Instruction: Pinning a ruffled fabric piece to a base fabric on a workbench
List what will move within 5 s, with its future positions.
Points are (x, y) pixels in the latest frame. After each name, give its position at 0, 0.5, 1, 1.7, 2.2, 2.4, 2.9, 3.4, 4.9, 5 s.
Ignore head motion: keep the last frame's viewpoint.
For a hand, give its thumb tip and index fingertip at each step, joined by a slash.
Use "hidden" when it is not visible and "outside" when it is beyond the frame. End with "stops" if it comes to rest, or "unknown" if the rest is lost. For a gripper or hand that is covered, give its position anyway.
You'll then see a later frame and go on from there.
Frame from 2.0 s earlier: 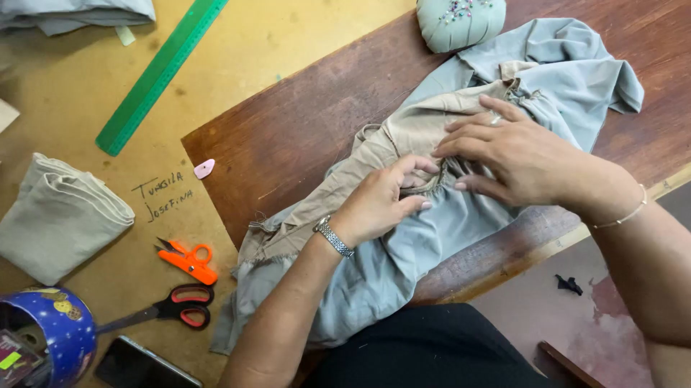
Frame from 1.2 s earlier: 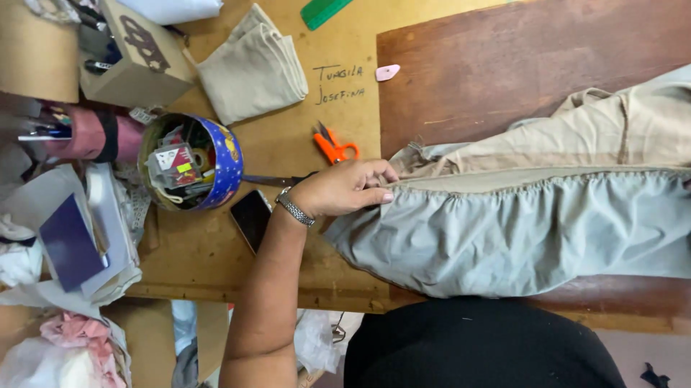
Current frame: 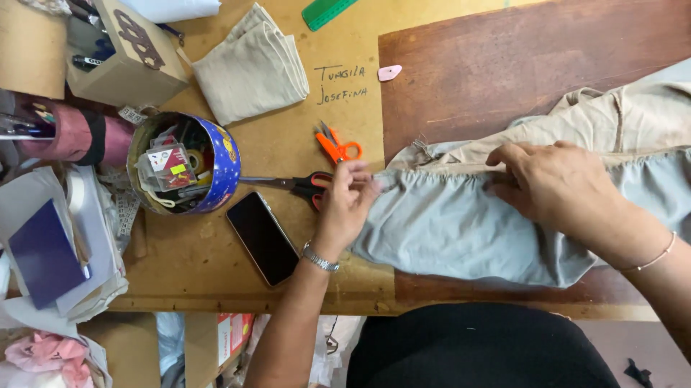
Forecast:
grey-blue ruffled fabric with beige panel: (524, 210) (529, 204) (548, 189) (598, 187) (633, 179) (636, 179) (603, 191) (600, 195) (549, 172) (545, 171)
left hand: (378, 183)/(366, 167) (387, 262)/(377, 229) (396, 185)/(403, 166) (388, 191)/(400, 182) (493, 207)/(492, 163) (483, 183)/(471, 180) (489, 193)/(484, 173) (530, 197)/(521, 180) (393, 199)/(394, 190) (389, 202)/(391, 190)
right hand: (488, 189)/(499, 162) (505, 189)/(512, 173) (425, 190)/(434, 170) (431, 197)/(433, 173) (498, 199)/(508, 189) (527, 193)/(525, 178) (556, 179)/(559, 177) (561, 175)/(564, 170) (422, 207)/(421, 183) (411, 210)/(420, 188)

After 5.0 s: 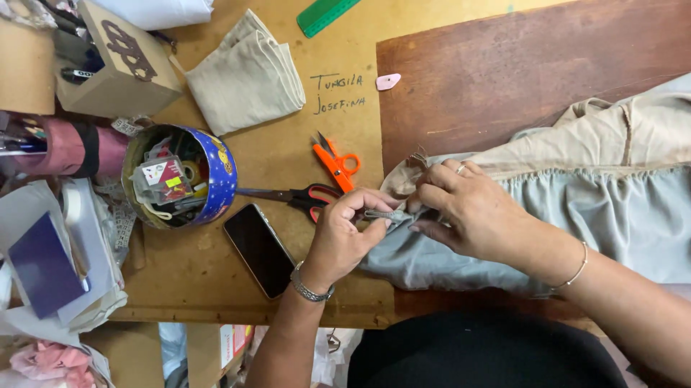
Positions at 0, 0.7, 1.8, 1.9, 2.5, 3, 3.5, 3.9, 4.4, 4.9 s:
left hand: (388, 220)/(391, 209) (389, 221)/(389, 202) (420, 230)/(413, 206) (417, 226)/(412, 214) (424, 226)/(421, 205) (401, 222)/(400, 220) (405, 235)/(399, 199) (391, 217)/(383, 189) (392, 217)/(392, 189) (395, 225)/(395, 200)
right hand: (411, 230)/(421, 207) (416, 211)/(421, 204) (424, 228)/(421, 215) (422, 230)/(420, 211) (428, 222)/(426, 214) (432, 217)/(432, 215) (435, 213)/(433, 205) (436, 217)/(438, 214) (415, 221)/(414, 196) (410, 216)/(417, 204)

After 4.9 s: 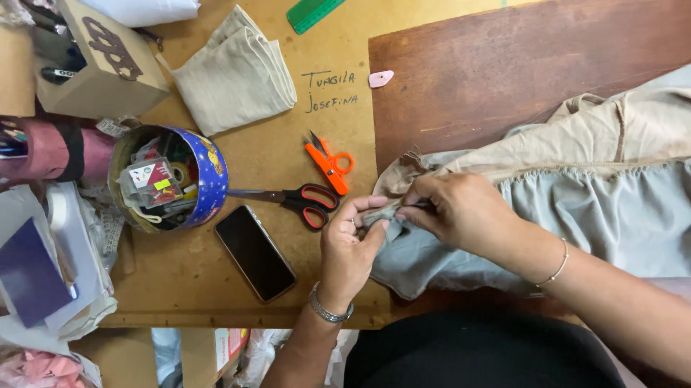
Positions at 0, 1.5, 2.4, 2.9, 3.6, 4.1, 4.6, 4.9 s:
left hand: (387, 225)/(386, 199) (392, 196)/(387, 188) (386, 225)/(393, 215) (391, 224)/(396, 213) (404, 231)/(399, 217) (407, 231)/(403, 214) (405, 233)/(403, 222) (430, 240)/(413, 211)
right hand: (401, 216)/(409, 203) (447, 264)/(449, 266) (420, 226)/(421, 207) (416, 241)/(424, 219) (416, 228)/(435, 218) (433, 224)/(434, 217) (426, 226)/(422, 222) (422, 223)/(423, 217)

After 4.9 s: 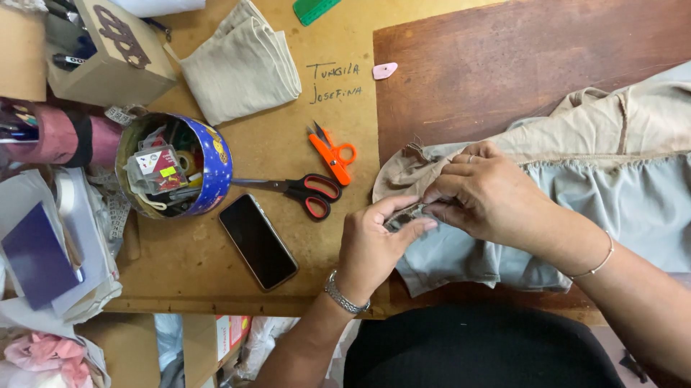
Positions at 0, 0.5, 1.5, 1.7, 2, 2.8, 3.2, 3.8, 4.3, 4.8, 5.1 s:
grey-blue ruffled fabric with beige panel: (551, 181) (553, 180) (532, 187) (530, 187) (533, 188) (545, 181) (549, 187) (554, 186) (600, 186) stops
left hand: (434, 226)/(418, 198) (423, 207)/(421, 203) (372, 237)/(371, 221) (349, 219)/(343, 229) (331, 212)/(342, 235) (408, 224)/(380, 213) (402, 203)/(393, 185) (368, 185)/(359, 177) (372, 201)/(364, 189) (383, 199)/(378, 193) (368, 205)/(353, 187)
right hand: (426, 210)/(427, 205) (431, 207)/(429, 199) (415, 222)/(406, 210) (414, 222)/(407, 212) (414, 223)/(407, 215) (467, 217)/(438, 194) (477, 178)/(470, 153) (545, 212)/(535, 194) (650, 23)/(592, 33) (313, 104)/(268, 85) (314, 101)/(303, 55)

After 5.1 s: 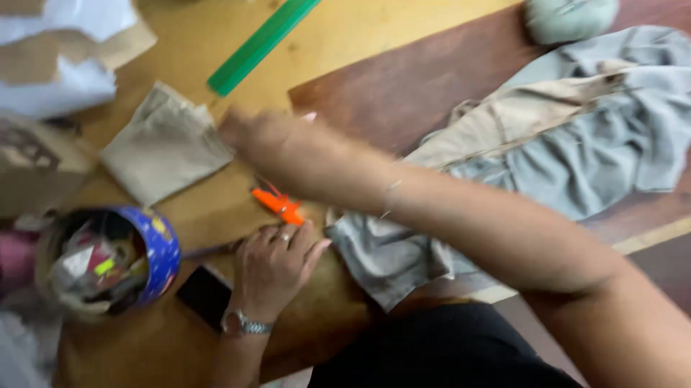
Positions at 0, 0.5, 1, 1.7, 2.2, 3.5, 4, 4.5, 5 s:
grey-blue ruffled fabric with beige panel: (518, 162) (518, 162) (504, 176) (489, 183) (449, 191) (461, 192) stops
left hand: (328, 241)/(310, 228) (268, 250)/(269, 270) (354, 241)/(333, 217) (341, 231)/(338, 225) (334, 242)/(332, 232) (345, 245)/(334, 243) (343, 244)/(343, 230) stops
right hand: (253, 160)/(234, 123) (405, 231)/(409, 227) (518, 177)/(524, 172) (520, 165)/(511, 153) (358, 224)/(339, 205) (362, 242)/(369, 228) (375, 229)/(365, 226) (363, 231)/(361, 226) (352, 234)/(348, 222)

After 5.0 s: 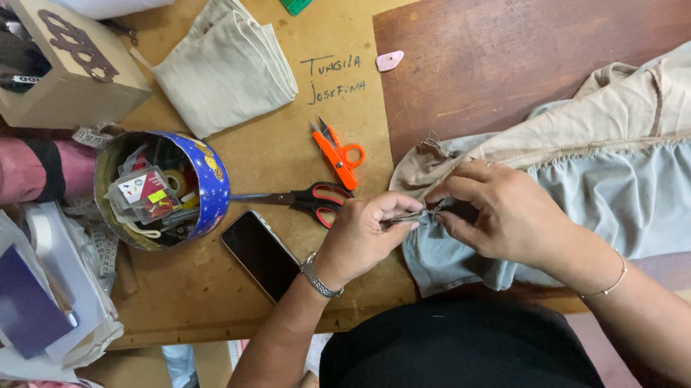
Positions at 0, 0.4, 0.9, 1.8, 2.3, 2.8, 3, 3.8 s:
left hand: (412, 224)/(423, 209) (414, 226)/(424, 209) (410, 227)/(423, 208) (415, 218)/(424, 202) (417, 212)/(424, 199) (413, 213)/(422, 198) (414, 213)/(424, 199) (408, 200)/(421, 192)
right hand: (431, 217)/(429, 201) (435, 222)/(437, 211) (432, 218)/(427, 214) (436, 222)/(439, 210) (431, 221)/(438, 210) (436, 215)/(439, 199) stops

